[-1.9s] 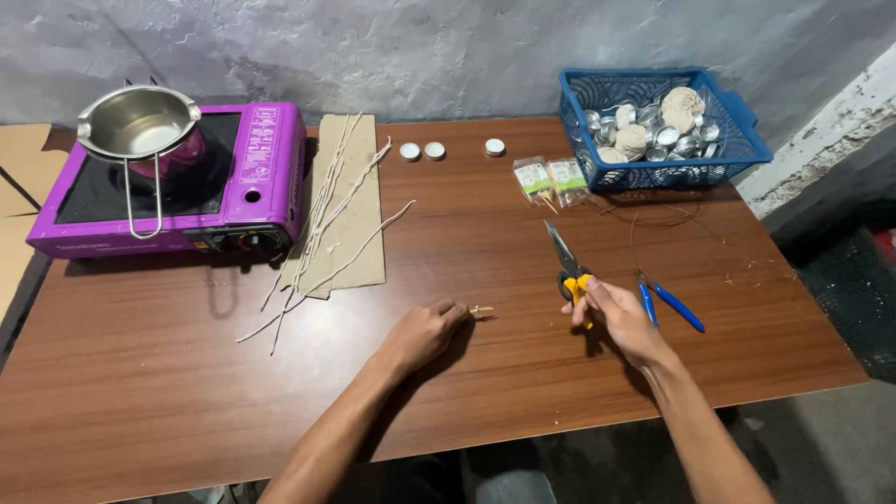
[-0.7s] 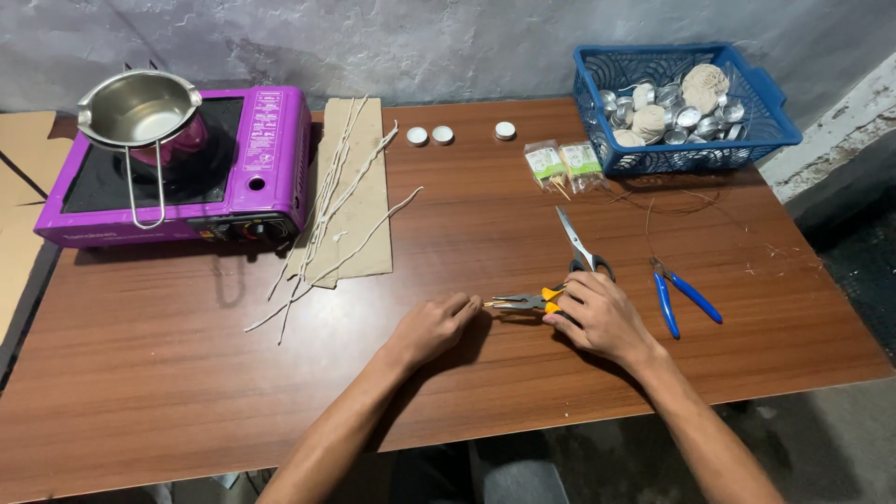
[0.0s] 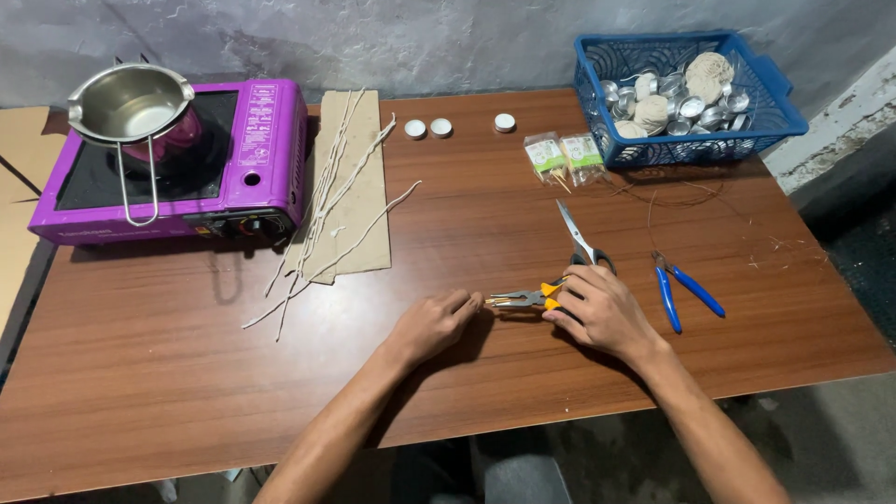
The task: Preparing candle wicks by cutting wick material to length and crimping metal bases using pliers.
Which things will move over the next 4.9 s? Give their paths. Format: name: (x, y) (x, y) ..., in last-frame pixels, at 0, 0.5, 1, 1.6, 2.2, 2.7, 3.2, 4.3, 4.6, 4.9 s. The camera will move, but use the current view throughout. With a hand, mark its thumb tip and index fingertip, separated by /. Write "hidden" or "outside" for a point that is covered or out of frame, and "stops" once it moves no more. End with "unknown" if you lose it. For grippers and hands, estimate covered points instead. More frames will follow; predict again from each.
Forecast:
left hand: (466, 310)/(485, 294) (468, 313)/(485, 297) (467, 313)/(483, 299) (471, 317)/(484, 304) (476, 317)/(486, 307) (480, 316)/(488, 310) (483, 315)/(479, 318) stops

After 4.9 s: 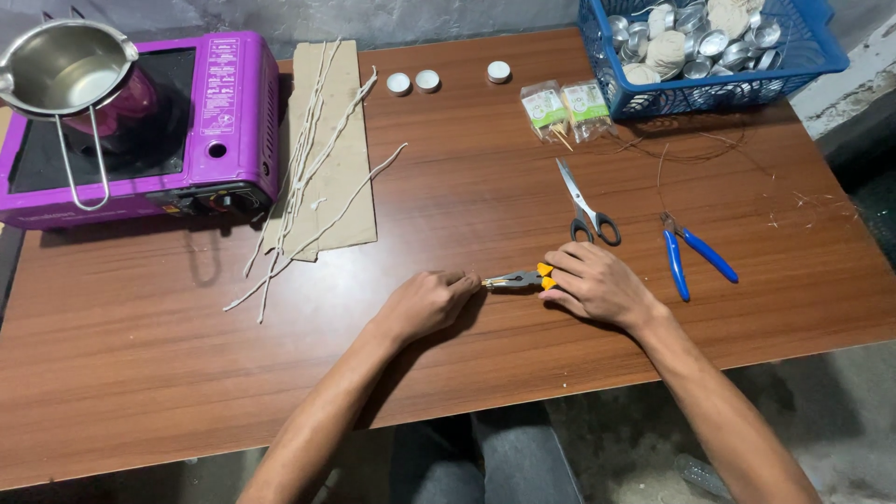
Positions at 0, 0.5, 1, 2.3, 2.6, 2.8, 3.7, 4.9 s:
yellow-handled needle-nose pliers: (540, 277) (560, 266) (550, 289) (515, 292) (515, 293) (516, 296) (512, 303) (511, 303)
toothpick holder with short wick: (487, 283) (478, 267) (480, 267) (477, 265) (479, 265) (479, 266) stops
right hand: (538, 295)/(563, 283) (560, 280)/(581, 274) (560, 287)/(556, 322) (524, 293)/(529, 332) (516, 306)/(526, 324) (510, 322)/(521, 319) (512, 337)/(508, 328) (513, 337)/(504, 329)

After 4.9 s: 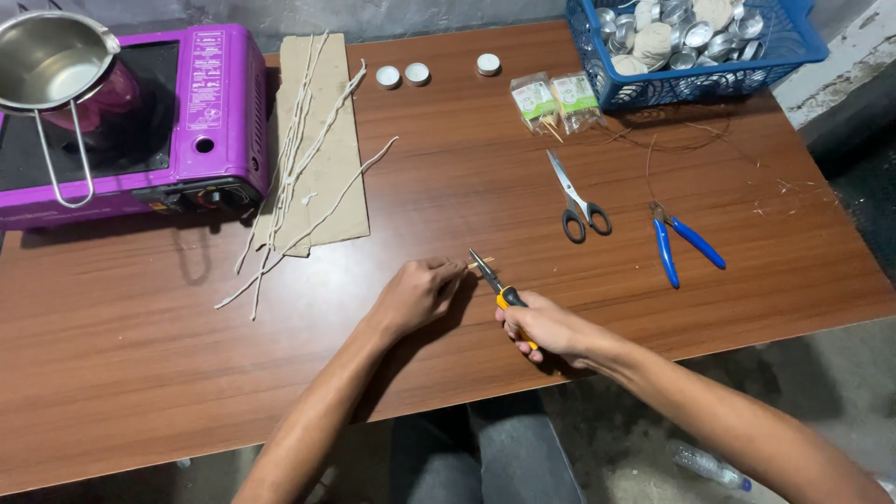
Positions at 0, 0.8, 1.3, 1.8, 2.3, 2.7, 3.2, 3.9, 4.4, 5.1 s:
yellow-handled needle-nose pliers: (504, 294) (514, 286) (546, 239) (543, 228) stops
right hand: (507, 328)/(497, 320) (526, 322)/(510, 302) (547, 262)/(549, 230) (500, 274)/(497, 245) (482, 275)/(482, 266) (488, 271)/(483, 266) (484, 271)/(482, 265) (488, 278)/(484, 271) stops

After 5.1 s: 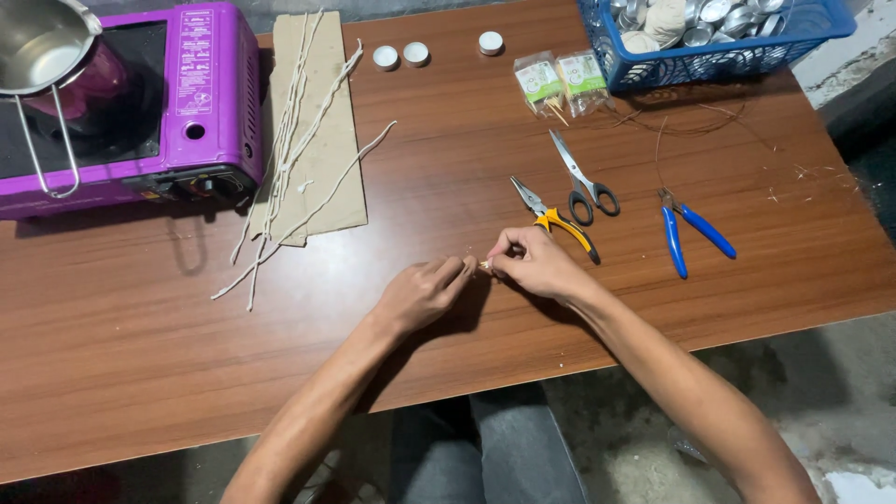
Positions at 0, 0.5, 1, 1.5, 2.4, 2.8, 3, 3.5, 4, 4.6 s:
toothpick holder with short wick: (484, 265) (486, 264) (485, 263) (479, 259) (478, 258) (478, 258) (478, 256) (476, 250) (472, 245) (456, 224)
left hand: (465, 273)/(465, 271) (469, 271)/(474, 269) (463, 273)/(469, 270) (468, 265)/(477, 267) (466, 270)/(476, 267) (465, 269)/(471, 271) (469, 269)/(475, 267) (463, 257)/(469, 256) (459, 251)/(470, 252) (441, 237)/(449, 232)
right hand: (490, 266)/(488, 266) (499, 264)/(493, 265) (491, 262)/(489, 262) (493, 253)/(485, 254) (489, 258)/(484, 256) (484, 259)/(488, 253) (486, 256)/(490, 251) (489, 250)/(483, 244) (488, 244)/(484, 240) (521, 227)/(531, 197)

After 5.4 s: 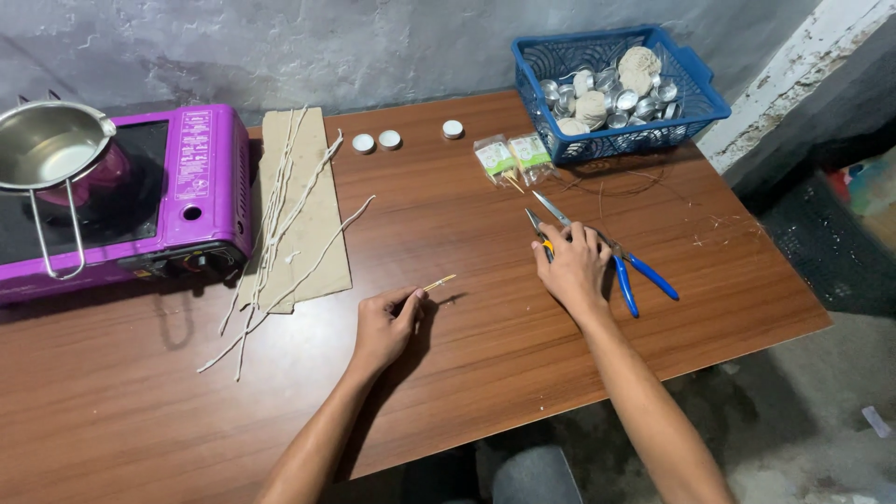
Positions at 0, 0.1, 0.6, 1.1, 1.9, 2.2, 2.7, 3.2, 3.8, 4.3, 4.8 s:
toothpick holder with short wick: (437, 283) (437, 280) (416, 275) (414, 276) (421, 282) (414, 278) (413, 278) (445, 261) (480, 222) (510, 200) (503, 203)
empty aluminum tealight cup: hidden hidden hidden hidden (593, 84) (549, 128) (504, 207) stops
left hand: (420, 295)/(427, 292) (421, 298)/(428, 294) (400, 288)/(407, 292) (398, 288)/(403, 305) (404, 293)/(412, 300) (397, 290)/(408, 297) (400, 291)/(407, 289) (428, 267)/(433, 269) stops
right hand: (538, 248)/(543, 231) (532, 248)/(543, 227) (590, 120)/(584, 112) (555, 104)/(549, 97) (581, 97)/(592, 94) (541, 141)/(554, 139) (508, 224)/(509, 212) (462, 262)/(457, 251) (488, 230)/(486, 224) (522, 209)/(521, 207) (515, 211)/(515, 210)

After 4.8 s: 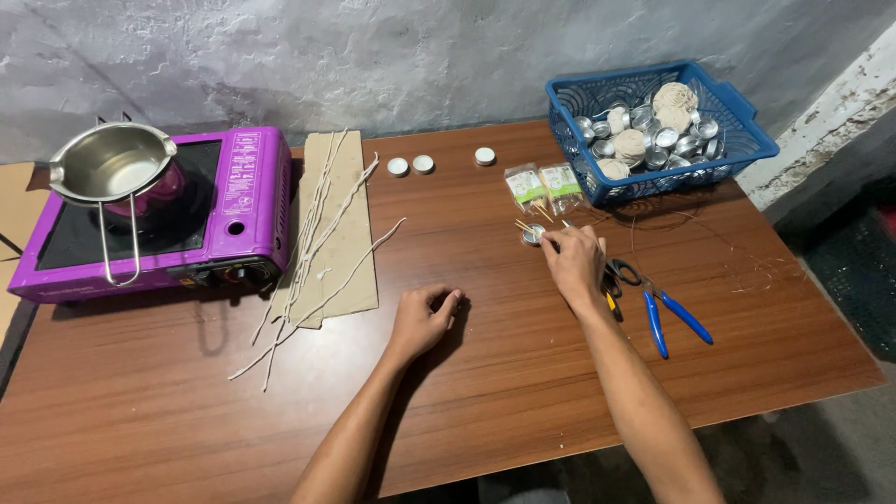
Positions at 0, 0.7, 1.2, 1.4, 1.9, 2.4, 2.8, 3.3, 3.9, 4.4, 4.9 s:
yellow-handled needle-nose pliers: (609, 300) (609, 300) (609, 300) (575, 273) (590, 268) (600, 263) (590, 264) stops
black-handled scissors: (615, 267) (615, 267) (615, 267) (615, 267) (615, 267) (615, 267) (609, 266) (625, 258) (671, 270) (490, 293) (467, 294)
long waxed wick string: (326, 300) (326, 300) (326, 300) (326, 300) (326, 300) (326, 300) (326, 300) (326, 300) (318, 307) (355, 294) (360, 299)
left hand: (457, 293)/(464, 296) (458, 293)/(465, 293) (457, 293)/(463, 294) (457, 293)/(464, 294) (457, 295)/(464, 293) (457, 294)/(464, 293) (456, 295)/(464, 294) (449, 285)/(455, 287) (357, 268)/(357, 269) (397, 269)/(397, 266) (406, 275)/(403, 274)
right hand: (543, 240)/(544, 238) (523, 247)/(541, 236) (526, 253)/(548, 233) (561, 273)/(575, 257) (578, 275)/(589, 259) (588, 260)/(596, 253) (626, 276)/(635, 257) (645, 268)/(655, 255) (691, 288)/(703, 282) (484, 293)/(488, 318) (467, 304)/(483, 325)

